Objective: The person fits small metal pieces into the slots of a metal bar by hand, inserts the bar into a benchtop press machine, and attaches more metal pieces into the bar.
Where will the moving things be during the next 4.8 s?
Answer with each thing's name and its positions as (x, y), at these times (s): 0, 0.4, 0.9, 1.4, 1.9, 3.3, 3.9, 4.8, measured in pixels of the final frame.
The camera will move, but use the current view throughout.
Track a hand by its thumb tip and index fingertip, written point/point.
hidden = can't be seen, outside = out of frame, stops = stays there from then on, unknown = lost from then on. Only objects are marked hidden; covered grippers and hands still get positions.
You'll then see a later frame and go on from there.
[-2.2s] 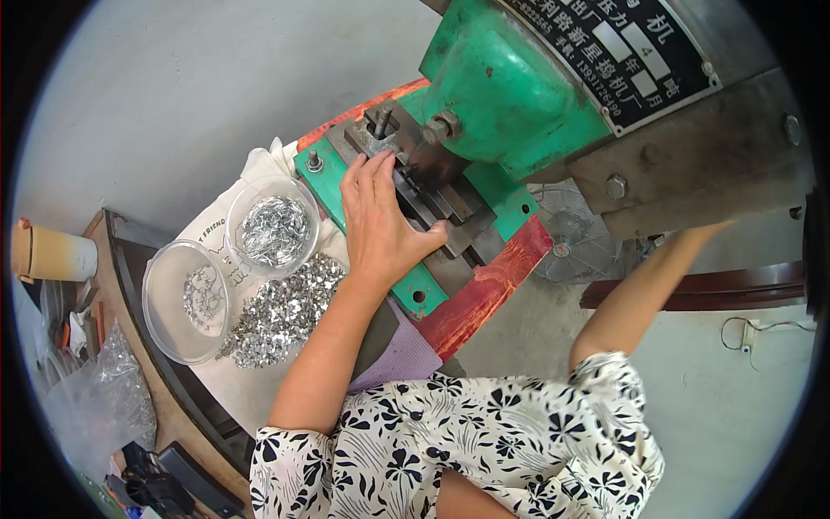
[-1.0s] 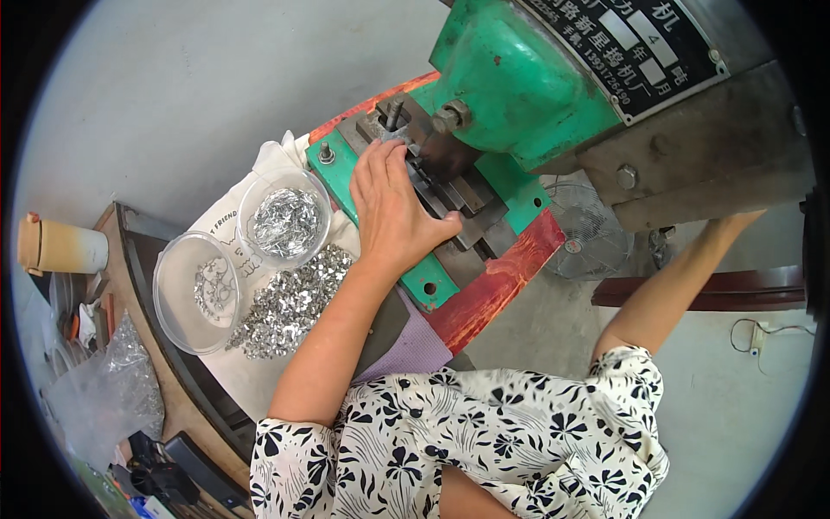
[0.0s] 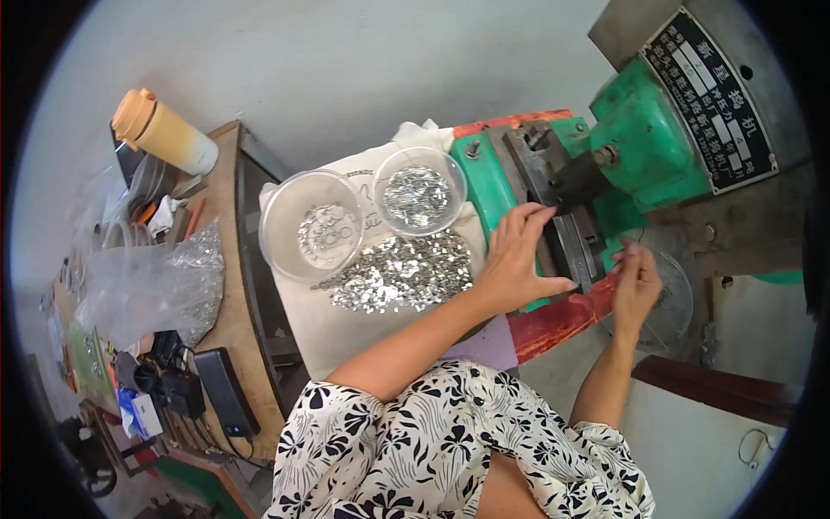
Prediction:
slotted metal bar: (562, 253) (573, 248) (577, 244) (581, 318) (404, 191) (402, 378) stops
plain flat metal bar: (572, 250) (578, 245) (580, 243) (580, 321) (404, 194) (486, 325) stops
left hand: (563, 289)/(549, 209) (576, 266)/(555, 211) (575, 252)/(555, 209) (572, 294)/(564, 291) (382, 212)/(391, 185) (398, 392)/(389, 374) (392, 372)/(384, 359) (382, 356)/(379, 350)
right hand: (627, 249)/(621, 243) (602, 238)/(597, 230) (579, 282)/(585, 287) (589, 348)/(584, 344) (427, 190)/(414, 173) (415, 349)/(408, 339) (412, 351)/(413, 346) (409, 355)/(415, 350)

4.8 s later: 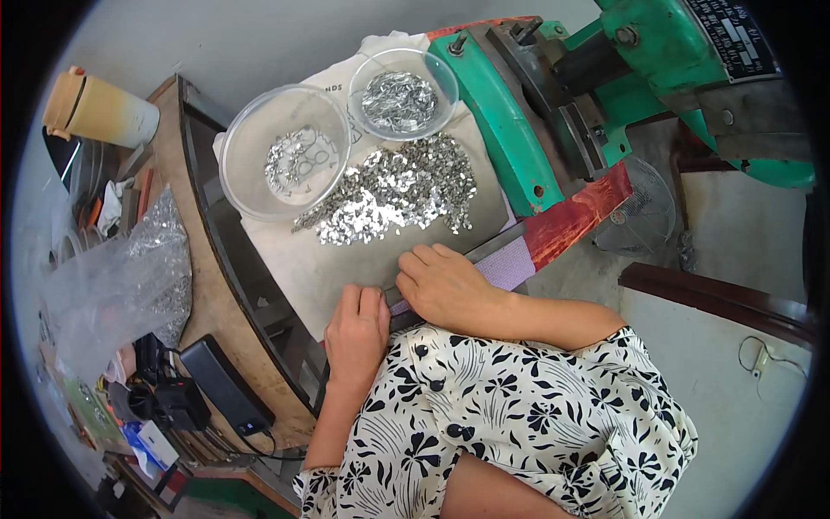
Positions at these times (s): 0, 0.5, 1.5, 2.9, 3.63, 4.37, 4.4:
slotted metal bar: (409, 320) (409, 320) (400, 323) (428, 296) stops
left hand: (380, 301)/(376, 296) (375, 302)/(371, 301) (363, 224)/(366, 212) (374, 275)/(364, 267) (370, 279)/(363, 273) (404, 312)/(402, 306) (404, 312)/(401, 305)
right hand: (411, 294)/(416, 287) (420, 100)/(423, 95) (423, 334)/(415, 316) (428, 301)/(425, 292) (426, 290)/(426, 284) (400, 242)/(400, 234) (406, 249)/(406, 241)

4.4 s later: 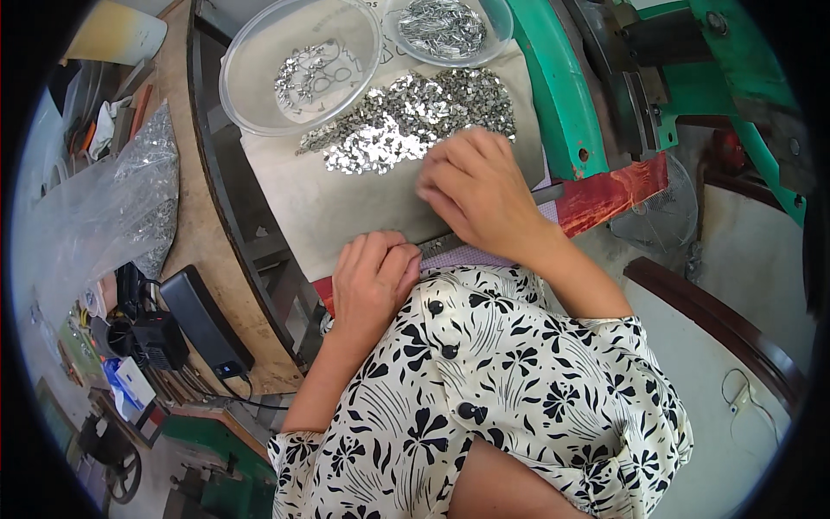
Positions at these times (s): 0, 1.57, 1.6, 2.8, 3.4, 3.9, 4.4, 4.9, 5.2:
left hand: (412, 260)/(411, 252) (373, 199)/(370, 188) (375, 197)/(371, 185) (385, 212)/(383, 199) (423, 258)/(420, 251) (425, 259)/(422, 246) (428, 261)/(420, 244) (421, 273)/(416, 252) (428, 271)/(421, 251)
right hand: (426, 189)/(428, 179) (422, 177)/(422, 167) (423, 177)/(424, 168) (429, 207)/(428, 198) (451, 251)/(449, 243) (439, 178)/(440, 168) (462, 208)/(467, 201) (449, 236)/(446, 226) (455, 228)/(456, 219)

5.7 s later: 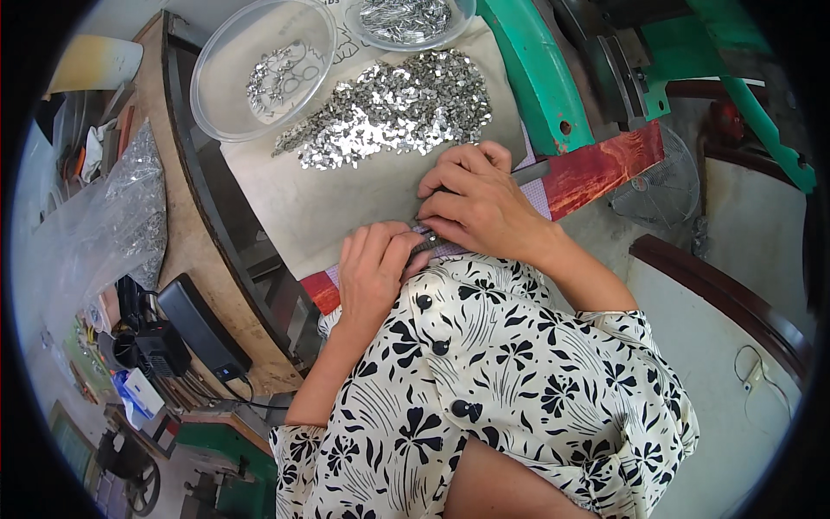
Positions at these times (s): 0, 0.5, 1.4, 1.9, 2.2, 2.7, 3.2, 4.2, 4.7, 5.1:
slotted metal bar: (429, 241) (437, 238) (417, 244) (426, 243) (444, 223) hidden hidden (436, 237) stops
left hand: (425, 256)/(416, 239) (421, 251)/(416, 242) (392, 220)/(387, 211) (392, 220)/(387, 214) (424, 250)/(423, 239) (444, 211)/(435, 198) (443, 239)/(431, 234) (415, 252)/(416, 246) (389, 229)/(384, 222) (417, 254)/(414, 242)
right hand: (433, 227)/(432, 219) (434, 217)/(434, 209) (430, 220)/(429, 211) (461, 245)/(459, 235) (445, 173)/(440, 157) (442, 138)/(449, 124) (430, 158)/(440, 140) (453, 230)/(451, 218) (417, 168)/(417, 158) (416, 171)/(421, 163)

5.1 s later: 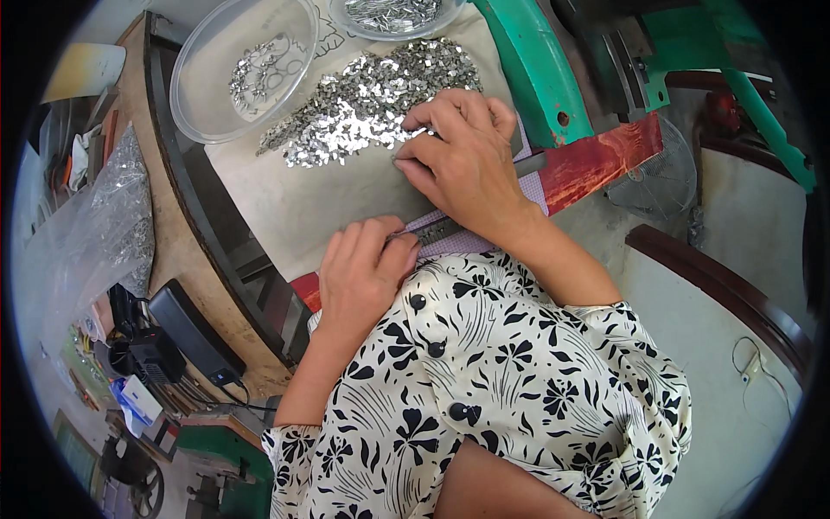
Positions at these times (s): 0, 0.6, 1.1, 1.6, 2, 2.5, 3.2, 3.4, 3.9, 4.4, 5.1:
slotted metal bar: (434, 232) (422, 239) (422, 240) (422, 240) (427, 235) (437, 232) (439, 231) (436, 233) (417, 238) (434, 229) (437, 230)
left hand: (409, 252)/(406, 240) (375, 214)/(372, 208) (352, 208)/(353, 195) (349, 216)/(351, 203) (356, 204)/(358, 194) (392, 247)/(388, 239) (416, 247)/(411, 239) (422, 251)/(411, 233) (405, 257)/(395, 231) (430, 242)/(424, 228) (427, 245)/(422, 226)
right hand: (407, 166)/(412, 157) (457, 244)/(453, 229) (438, 224)/(439, 218) (413, 164)/(418, 156) (471, 231)/(468, 220) (421, 157)/(426, 148) (437, 188)/(441, 182) (469, 225)/(472, 214) (433, 170)/(434, 157) (423, 161)/(427, 157) (460, 239)/(459, 229)

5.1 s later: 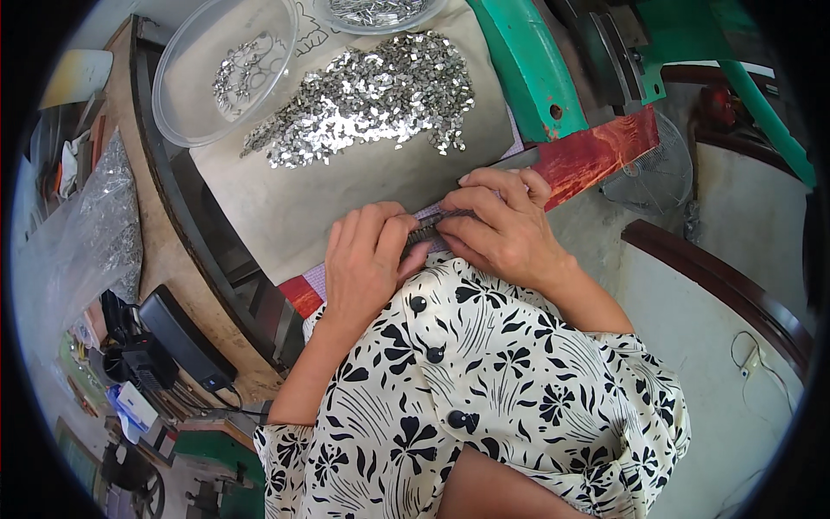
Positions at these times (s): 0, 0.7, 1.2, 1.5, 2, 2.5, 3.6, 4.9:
slotted metal bar: (425, 230) (411, 234) (390, 244) (379, 247) (390, 241) (380, 246) (387, 214) (393, 210)
left hand: (417, 245)/(412, 226) (395, 261)/(397, 235) (373, 266)/(358, 242) (358, 272)/(348, 253) (351, 268)/(350, 255) (358, 269)/(350, 247) (353, 247)/(343, 220) (367, 240)/(353, 213)
right hand: (451, 238)/(450, 228) (457, 231)/(451, 223) (442, 251)/(421, 238) (437, 255)/(413, 243) (454, 239)/(445, 218) (427, 254)/(403, 239) (447, 210)/(440, 188) (442, 212)/(441, 193)

